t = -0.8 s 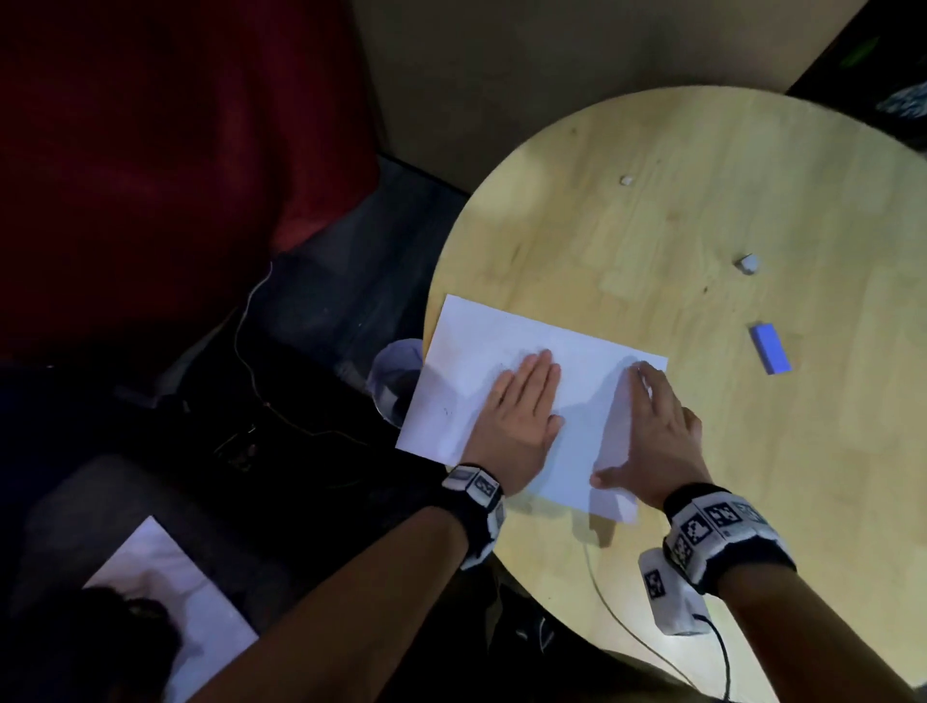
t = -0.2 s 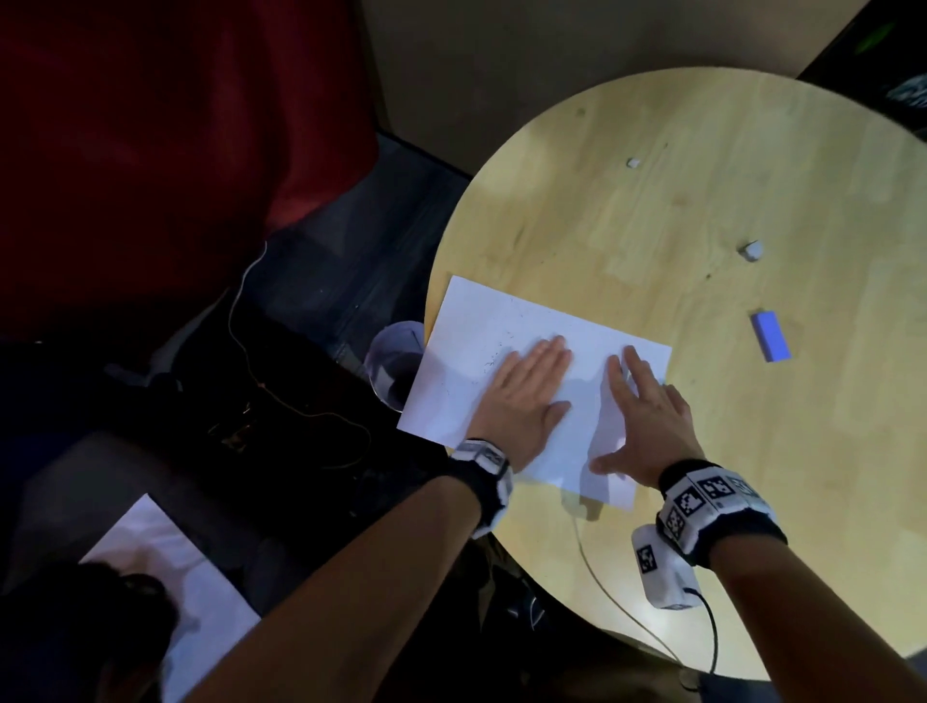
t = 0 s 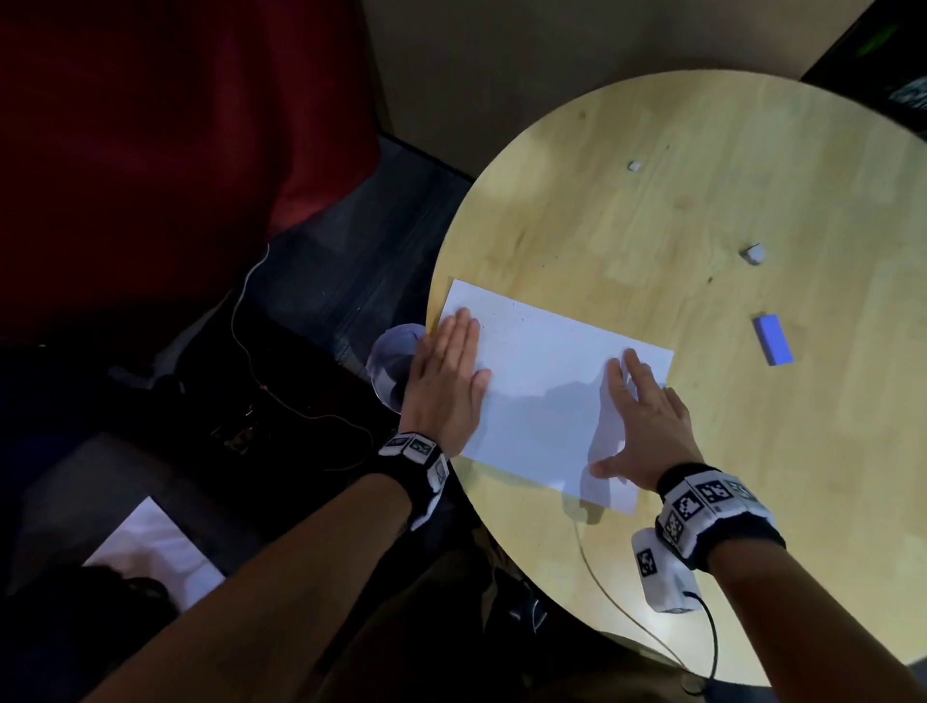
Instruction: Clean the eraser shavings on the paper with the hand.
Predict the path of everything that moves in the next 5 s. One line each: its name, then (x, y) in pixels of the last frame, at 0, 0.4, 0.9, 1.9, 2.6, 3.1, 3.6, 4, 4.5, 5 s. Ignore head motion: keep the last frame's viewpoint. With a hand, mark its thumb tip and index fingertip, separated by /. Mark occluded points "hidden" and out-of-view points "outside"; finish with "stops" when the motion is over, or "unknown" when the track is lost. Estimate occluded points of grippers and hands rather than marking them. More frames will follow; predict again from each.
white sheet of paper: (537, 394) (537, 394) (537, 394) (537, 394) (537, 394) (536, 390) (538, 391) (542, 391) (542, 390) (529, 373)
left hand: (482, 367)/(468, 321) (522, 358)/(510, 315) (510, 335)/(497, 296) (478, 351)/(465, 308) (479, 342)/(482, 310) (492, 346)/(477, 304) (485, 325)/(475, 294) (447, 304)/(430, 266) (473, 321)/(463, 280) (471, 326)/(457, 283)
right hand: (588, 468)/(616, 358) (589, 472)/(611, 362) (587, 471)/(612, 361) (579, 466)/(608, 357) (574, 465)/(602, 355) (578, 464)/(613, 359) (578, 465)/(614, 360) (576, 466)/(612, 360) (581, 462)/(614, 355) (602, 434)/(608, 324)

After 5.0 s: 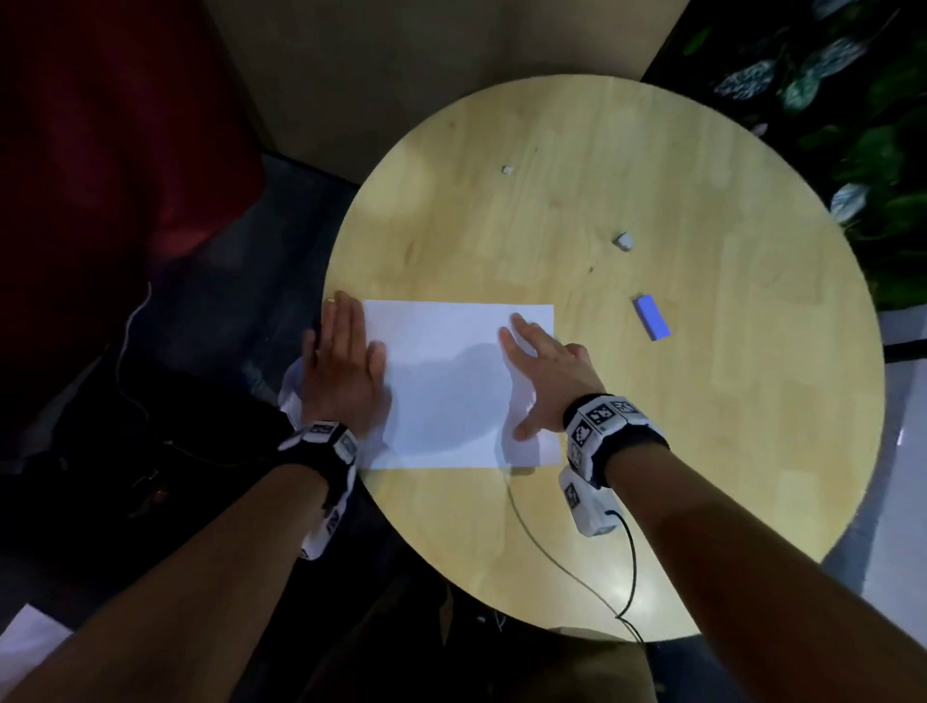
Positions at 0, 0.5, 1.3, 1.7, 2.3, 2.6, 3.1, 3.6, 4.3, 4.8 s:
white sheet of paper: (439, 386) (433, 367) (443, 337) (435, 354) (433, 360) (436, 366) (435, 370) (440, 387) (455, 397) (521, 386)
left hand: (370, 348)/(350, 306) (367, 350)/(337, 310) (389, 305)/(354, 273) (346, 332)/(318, 296) (358, 303)/(327, 272) (393, 333)/(377, 293) (386, 386)/(371, 341) (441, 357)/(439, 315) (308, 393)/(286, 362) (528, 411)/(508, 351)
right hand: (516, 434)/(505, 325) (508, 426)/(505, 318) (525, 391)/(513, 284) (515, 403)/(502, 298) (510, 412)/(501, 307) (512, 418)/(504, 312) (506, 424)/(503, 319) (519, 463)/(517, 348) (489, 411)/(495, 344) (551, 440)/(583, 400)

